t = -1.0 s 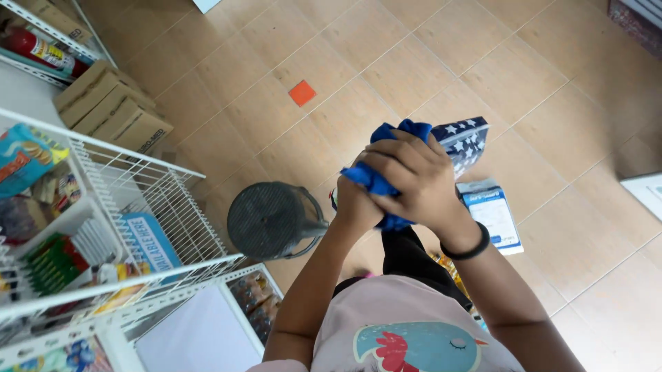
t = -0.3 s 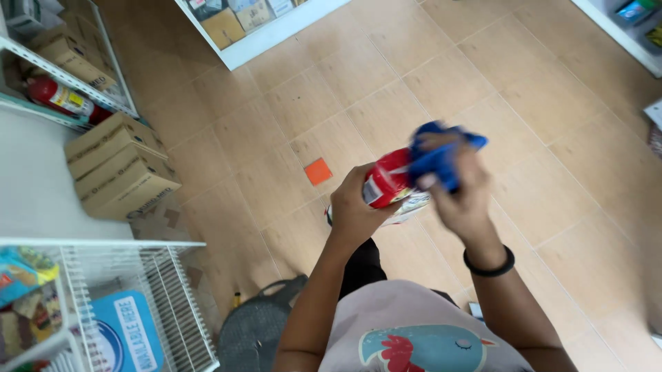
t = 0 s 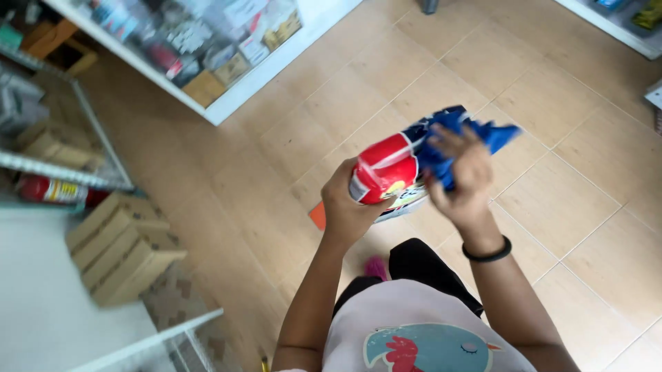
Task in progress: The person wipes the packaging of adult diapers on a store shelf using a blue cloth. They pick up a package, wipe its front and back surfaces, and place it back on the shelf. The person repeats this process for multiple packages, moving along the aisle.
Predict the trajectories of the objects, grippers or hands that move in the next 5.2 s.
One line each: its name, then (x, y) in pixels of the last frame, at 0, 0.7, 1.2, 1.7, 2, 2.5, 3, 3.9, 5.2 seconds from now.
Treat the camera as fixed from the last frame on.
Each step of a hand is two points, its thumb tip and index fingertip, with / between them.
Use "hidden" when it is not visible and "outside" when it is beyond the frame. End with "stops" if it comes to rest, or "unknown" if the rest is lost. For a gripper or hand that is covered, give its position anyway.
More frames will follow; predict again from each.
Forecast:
red, white and navy Grand adult diaper package: (401, 167) (461, 71) outside outside outside outside outside outside outside
blue cloth: (450, 147) (447, 118) outside outside outside outside outside outside outside
left hand: (396, 192)/(375, 161) (423, 92)/(400, 71) outside outside outside outside outside outside outside
right hand: (429, 172)/(441, 150) (415, 150)/(408, 119) outside outside outside outside outside outside unknown

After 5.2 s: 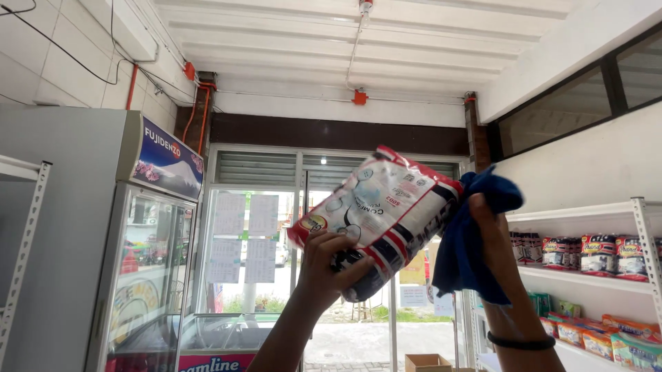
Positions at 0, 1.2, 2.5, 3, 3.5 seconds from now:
red, white and navy Grand adult diaper package: (378, 222) (499, 302) (558, 342) (537, 319) (545, 293)
blue cloth: (471, 232) outside (602, 330) (559, 313) (558, 318)
left hand: (371, 262)/(369, 260) (459, 355)/(454, 344) (544, 343)/(533, 335) (533, 328)/(523, 315) (525, 297)/(530, 301)
right hand: (479, 200)/(464, 187) (484, 368)/(486, 333) (602, 318)/(596, 318) (557, 304)/(553, 301) (555, 325)/(548, 314)

